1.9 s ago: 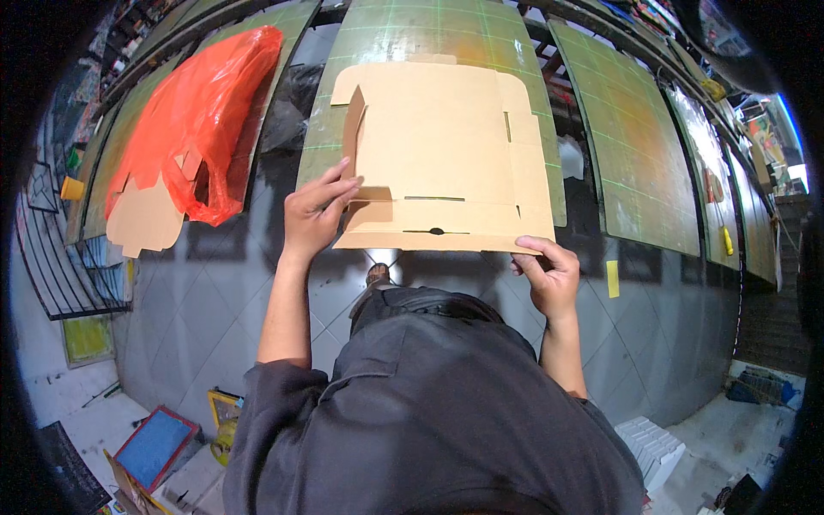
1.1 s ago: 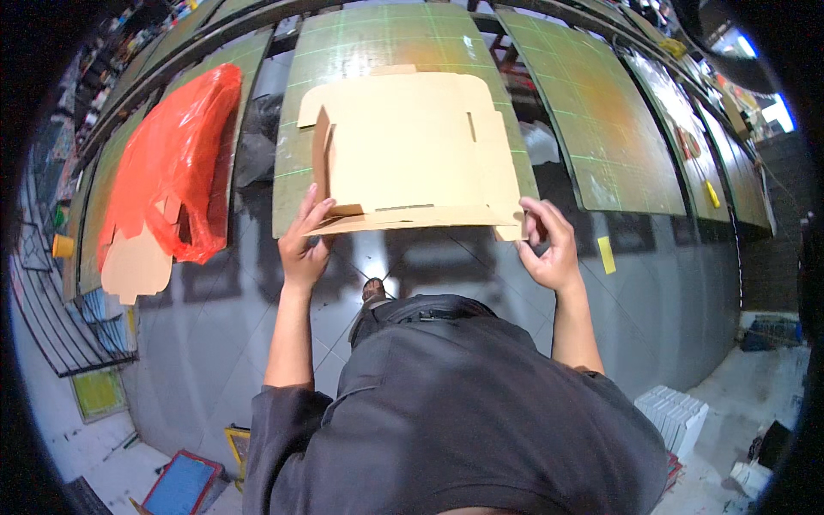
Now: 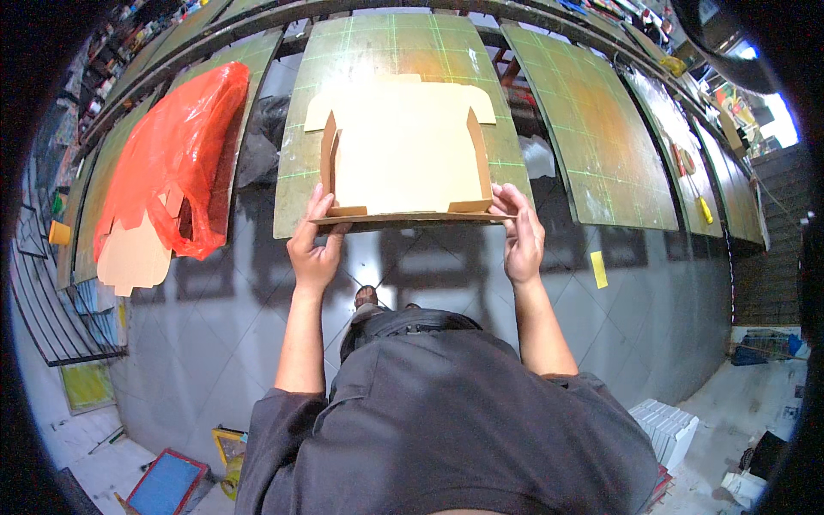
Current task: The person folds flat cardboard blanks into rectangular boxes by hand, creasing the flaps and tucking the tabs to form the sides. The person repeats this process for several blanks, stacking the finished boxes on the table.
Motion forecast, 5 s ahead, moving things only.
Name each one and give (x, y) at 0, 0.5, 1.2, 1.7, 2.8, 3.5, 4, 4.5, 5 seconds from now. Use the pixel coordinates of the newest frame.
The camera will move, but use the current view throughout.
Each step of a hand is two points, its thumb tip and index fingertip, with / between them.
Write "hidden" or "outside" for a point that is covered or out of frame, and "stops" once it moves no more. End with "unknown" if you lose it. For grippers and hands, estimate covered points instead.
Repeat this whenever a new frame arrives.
brown cardboard mailer box: (404, 157) (405, 152) (402, 149) (407, 150) (453, 112) (440, 132) (442, 124) (439, 122) (424, 154)
left hand: (343, 222)/(329, 194) (354, 212)/(336, 183) (367, 209)/(372, 200) (338, 136)/(338, 144) (342, 73)/(361, 41) (334, 109)/(355, 101) (331, 102)/(351, 80) (328, 113)/(344, 84) (259, 124)/(324, 110)
right hand: (523, 207)/(508, 182) (470, 208)/(478, 186) (457, 210)/(455, 199) (477, 137)/(477, 134) (582, 107)/(570, 96) (536, 124)/(529, 122) (549, 119)/(542, 115) (546, 116)/(541, 101) (561, 93)/(507, 86)

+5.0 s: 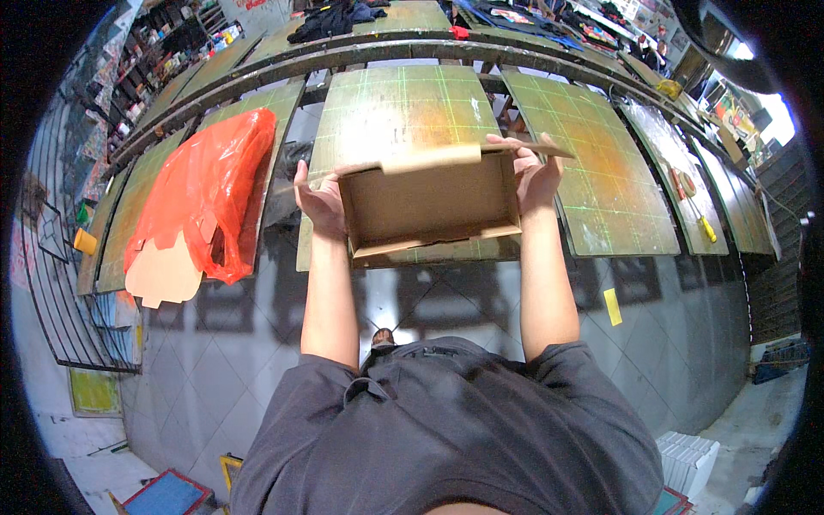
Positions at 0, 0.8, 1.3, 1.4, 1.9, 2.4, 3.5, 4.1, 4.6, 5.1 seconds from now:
brown cardboard mailer box: (430, 200) (420, 192) (422, 186) (420, 184) (421, 206) (412, 203) (138, 408) (110, 312) (107, 252) (120, 248)
left hand: (287, 169)/(343, 159) (329, 180)/(339, 171) (337, 171)/(344, 164) (338, 168)/(347, 162) (339, 187)/(343, 177) (379, 216)/(333, 188) (152, 448)/(133, 453) (108, 346)/(90, 341) (106, 275)/(91, 257) (115, 266)/(107, 252)
right hand: (549, 135)/(502, 133) (502, 158)/(493, 145) (487, 155)/(485, 147) (491, 152)/(485, 150) (489, 179)/(483, 169) (486, 192)/(485, 169) (162, 412)/(132, 369) (125, 323)/(118, 282) (116, 276)/(116, 241) (126, 261)/(129, 233)

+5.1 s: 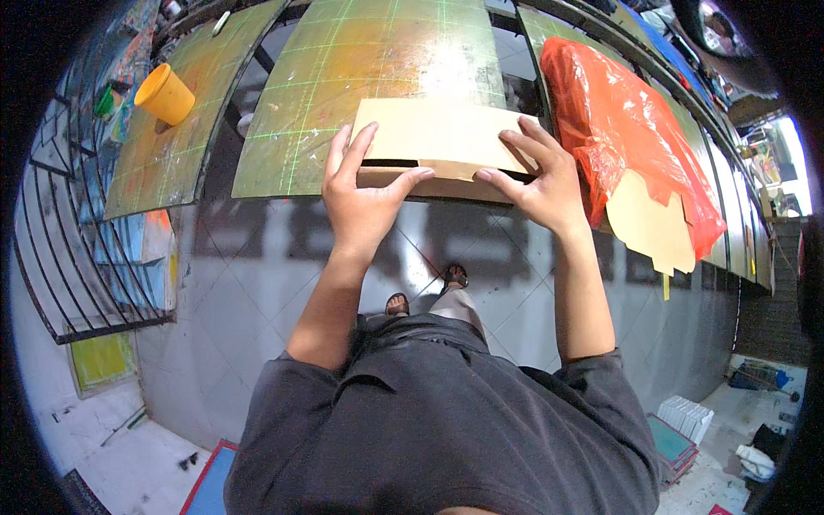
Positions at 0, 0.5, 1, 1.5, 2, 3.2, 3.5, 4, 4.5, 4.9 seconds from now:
brown cardboard mailer box: (444, 142) (444, 145) (446, 145) (447, 146) (447, 145) outside outside stops
left hand: (423, 173)/(379, 132) (422, 172)/(379, 143) (420, 181)/(397, 153) (416, 186)/(402, 164) (413, 190)/(414, 172) outside outside (451, 91)/(446, 50) (508, 242)/(507, 210) (561, 257)/(556, 242)
right hand: (485, 178)/(511, 134) (481, 177)/(512, 145) (477, 187)/(500, 157) (478, 200)/(487, 178) (480, 205)/(469, 178) outside (486, 20)/(519, 18) (525, 127)/(567, 79) (653, 264)/(655, 243) (677, 286)/(678, 273)

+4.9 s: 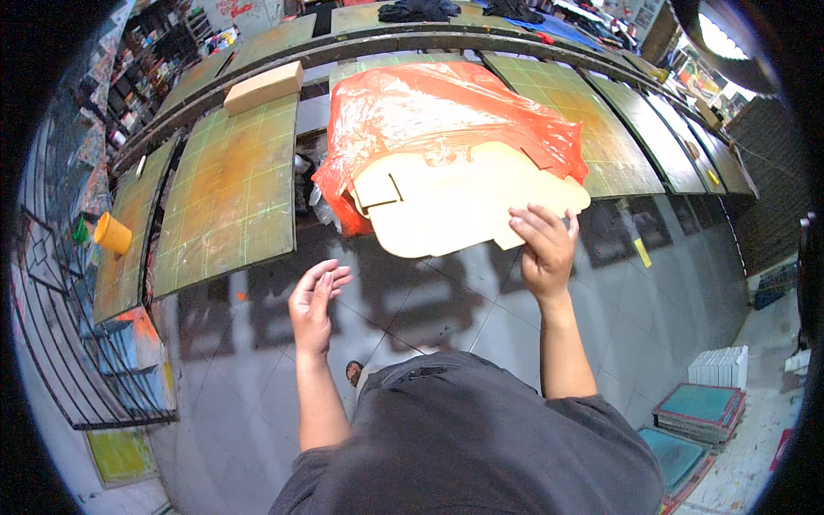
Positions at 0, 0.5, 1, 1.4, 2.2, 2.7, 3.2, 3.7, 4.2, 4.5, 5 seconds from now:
brown cardboard mailer box: (457, 200) (460, 265) (471, 312) (407, 304) (185, 212) (177, 244) (187, 250) (183, 248) (183, 250) (183, 245) (178, 234)
left hand: (323, 272)/(333, 260) (344, 280)/(366, 257) (346, 359)/(346, 305) (274, 397)/(284, 347) (159, 271)/(170, 253) (140, 253)/(145, 237) (142, 295)/(152, 280) (156, 300)/(154, 294) (162, 280)/(157, 272) (168, 278)/(167, 269) (172, 289)/(159, 268)
right hand: (529, 238)/(512, 222) (511, 343)/(506, 338) (598, 270)/(585, 257) (592, 239)/(568, 211) (231, 280)/(232, 255) (250, 240)/(225, 226) (223, 275)/(243, 243) (241, 295)/(240, 273) (248, 294)/(230, 284) (235, 283)/(224, 275) (234, 274)/(223, 252)

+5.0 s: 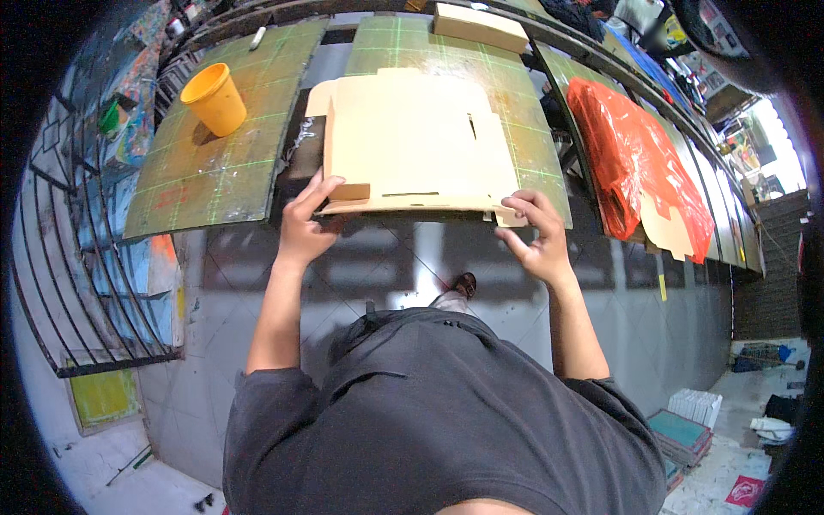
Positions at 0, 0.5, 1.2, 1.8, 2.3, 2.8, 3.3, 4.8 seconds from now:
brown cardboard mailer box: (412, 144) (417, 145) (413, 140) (410, 134) (402, 130) (402, 134) (406, 139) (419, 101)
left hand: (345, 214)/(344, 178) (343, 218)/(336, 185) (345, 200)/(328, 169) (352, 193)/(332, 158) (359, 196)/(345, 178) (392, 191)/(389, 180) (326, 112)/(330, 122) (315, 97)/(325, 81)
right hand: (506, 232)/(510, 203) (526, 202)/(529, 187) (523, 197)/(517, 168) (474, 199)/(503, 158) (474, 199)/(472, 176) (452, 188)/(442, 180) (494, 118)/(501, 117) (528, 98)/(507, 70)

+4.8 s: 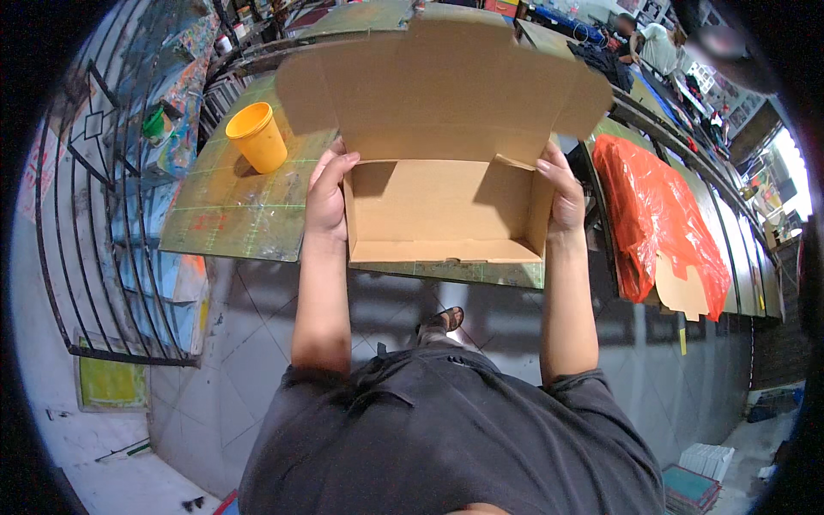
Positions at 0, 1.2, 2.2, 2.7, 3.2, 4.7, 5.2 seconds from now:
brown cardboard mailer box: (444, 161) (428, 133) (438, 149) stops
left hand: (349, 151)/(359, 132) (344, 119)/(360, 112) (394, 137)/(381, 128) (421, 162)/(397, 139) (422, 167)/(397, 142) (421, 176)/(421, 157) (418, 188)/(411, 144)
right hand: (546, 161)/(529, 130) (501, 109)/(487, 109) (487, 137)/(490, 131) (457, 160)/(470, 143) (458, 161)/(472, 144) (455, 183)/(463, 151) (476, 186)/(488, 144)

